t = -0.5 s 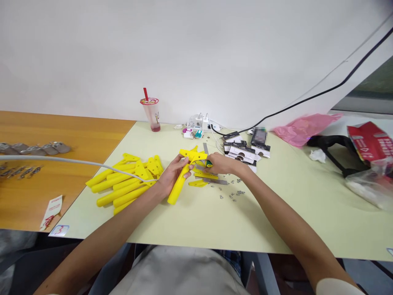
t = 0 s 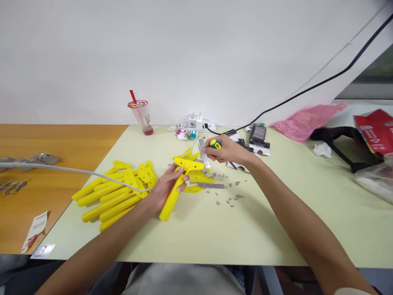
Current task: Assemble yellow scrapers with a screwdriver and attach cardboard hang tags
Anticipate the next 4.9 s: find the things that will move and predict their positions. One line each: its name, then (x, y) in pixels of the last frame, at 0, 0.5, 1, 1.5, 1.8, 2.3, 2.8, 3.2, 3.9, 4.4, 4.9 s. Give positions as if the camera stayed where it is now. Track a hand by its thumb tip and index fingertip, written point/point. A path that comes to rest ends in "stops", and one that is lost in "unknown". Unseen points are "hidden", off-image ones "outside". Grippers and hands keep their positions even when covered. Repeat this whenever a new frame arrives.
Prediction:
yellow plastic scraper handle: (180, 184) (188, 195) stops
green and yellow screwdriver: (217, 146) (218, 156) (216, 158) (218, 157) (219, 157) (219, 156) (218, 157) (219, 155) (220, 145) (220, 150) (217, 154)
thin metal scraper blade: (204, 154) (196, 151) (194, 153) (200, 150) (206, 148) (202, 150) (199, 149) (199, 146) (202, 139) (205, 140) (201, 150)
left hand: (185, 167)/(184, 164) (197, 184)/(198, 175) (196, 183)/(198, 174) (196, 184)/(197, 177) (196, 182)/(196, 175) (196, 182)/(197, 175) (197, 183)/(198, 176) stops
right hand: (201, 152)/(212, 156) (195, 146)/(205, 153) (192, 149)/(200, 154) (198, 142)/(212, 149) (204, 141)/(216, 145) (198, 143)/(209, 149) (195, 150)/(204, 147) (196, 145)/(204, 139) (200, 136)/(208, 142) (204, 131)/(212, 141) (197, 142)/(199, 140)

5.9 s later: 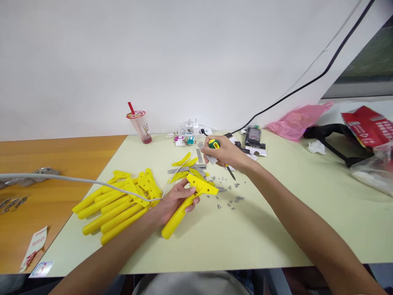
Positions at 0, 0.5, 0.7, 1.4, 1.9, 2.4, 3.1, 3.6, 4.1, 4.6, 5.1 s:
green and yellow screwdriver: (218, 150) (223, 156) (221, 152) (209, 169) (212, 174) (215, 178) (216, 170) (215, 169) (214, 170) (221, 159) (212, 164)
thin metal scraper blade: (206, 152) (203, 153) (198, 149) (210, 186) (207, 185) (211, 186) (201, 177) (199, 178) (200, 177) (207, 146) (197, 157)
left hand: (197, 189)/(198, 182) (197, 188)/(197, 182) (198, 190)/(198, 183) (207, 198)/(205, 189) (205, 198)/(202, 190) (203, 195)/(205, 186) (196, 187)/(198, 180) (196, 186)/(197, 178) (196, 187)/(197, 179) (194, 180)/(189, 180) (194, 182)/(190, 182)
right hand: (200, 151)/(206, 152) (203, 147)/(197, 152) (199, 154)/(201, 158) (202, 184)/(214, 183) (206, 188)/(222, 188) (209, 197)/(222, 189) (208, 189)/(217, 186) (207, 187)/(213, 187) (206, 187)/(213, 184) (201, 150)/(208, 150) (199, 158)/(197, 147)

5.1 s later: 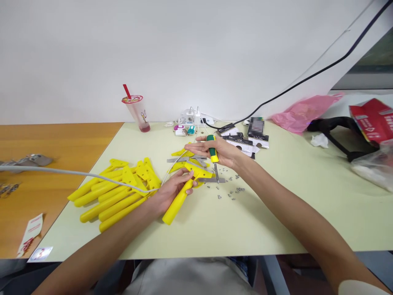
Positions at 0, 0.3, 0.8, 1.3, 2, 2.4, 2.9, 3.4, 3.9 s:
yellow plastic scraper handle: (185, 189) (186, 190) (193, 197) (194, 197) (191, 194) stops
green and yellow screwdriver: (214, 155) (214, 156) (217, 169) (215, 165) (211, 161) stops
thin metal scraper blade: (198, 147) (197, 148) (212, 179) (211, 179) (207, 174) hidden hidden hidden hidden
left hand: (195, 172)/(191, 172) (196, 173)/(192, 172) (205, 185)/(203, 182) (206, 185)/(205, 180) (203, 181)/(200, 176) (200, 177)/(195, 175) (198, 176)/(196, 175) stops
right hand: (200, 148)/(199, 136) (199, 153)/(197, 143) (218, 182)/(215, 179) unknown

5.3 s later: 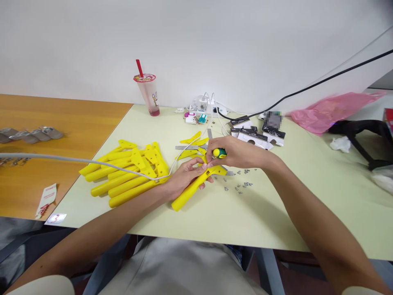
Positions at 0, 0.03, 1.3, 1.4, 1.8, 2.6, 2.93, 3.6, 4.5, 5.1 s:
green and yellow screwdriver: (220, 153) (220, 153) (222, 152) (220, 152) (231, 137) (219, 139) stops
thin metal scraper blade: (211, 161) (211, 161) (210, 156) (211, 156) (212, 157) (217, 164) (216, 163) (216, 163) (217, 162) (219, 167)
left hand: (212, 165)/(206, 167) (212, 165)/(206, 167) (210, 161)/(203, 164) (210, 161)/(204, 164) (204, 160)/(204, 162) (208, 163)/(208, 166) (208, 162)/(208, 166) (208, 162)/(209, 165) (207, 161)/(210, 164) (208, 164)/(209, 168)
right hand: (208, 164)/(211, 163) (208, 164)/(211, 163) (205, 162)/(214, 161) (204, 162)/(214, 160) (213, 143)/(214, 137) (211, 147)/(210, 133) (211, 146)/(208, 130) (207, 151)/(208, 136) unknown

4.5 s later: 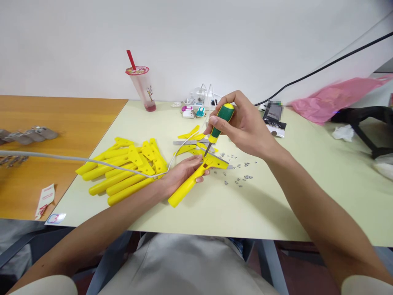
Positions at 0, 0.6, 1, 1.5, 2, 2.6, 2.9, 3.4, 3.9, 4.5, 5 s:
left hand: (206, 155)/(208, 158) (206, 158)/(208, 162) (205, 157)/(208, 161) (203, 156)/(210, 156) (201, 156)/(210, 154) (211, 159)/(208, 160) (213, 159)/(208, 161) stops

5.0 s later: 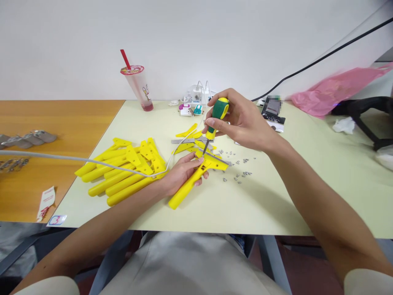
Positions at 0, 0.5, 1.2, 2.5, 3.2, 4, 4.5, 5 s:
green and yellow screwdriver: (214, 124) (215, 124) (214, 124) (214, 125) (214, 124) (213, 128) (212, 129) (208, 138)
thin metal scraper blade: (216, 158) (216, 159) (218, 163) (220, 164) (220, 165) (222, 168) (220, 165) (220, 164)
left hand: (211, 158)/(206, 159) (210, 160)/(206, 161) (212, 162)/(208, 162) (212, 162)/(207, 164) (213, 163)/(208, 163) (215, 166)/(213, 165) (215, 168)/(211, 166) (214, 167)/(209, 166)
right hand: (210, 123)/(208, 107) (209, 120)/(208, 107) (208, 127)/(206, 109) (206, 123)/(208, 109) (204, 123)/(208, 108) (208, 122)/(202, 107) (208, 132)/(201, 115) (205, 149)/(194, 131)

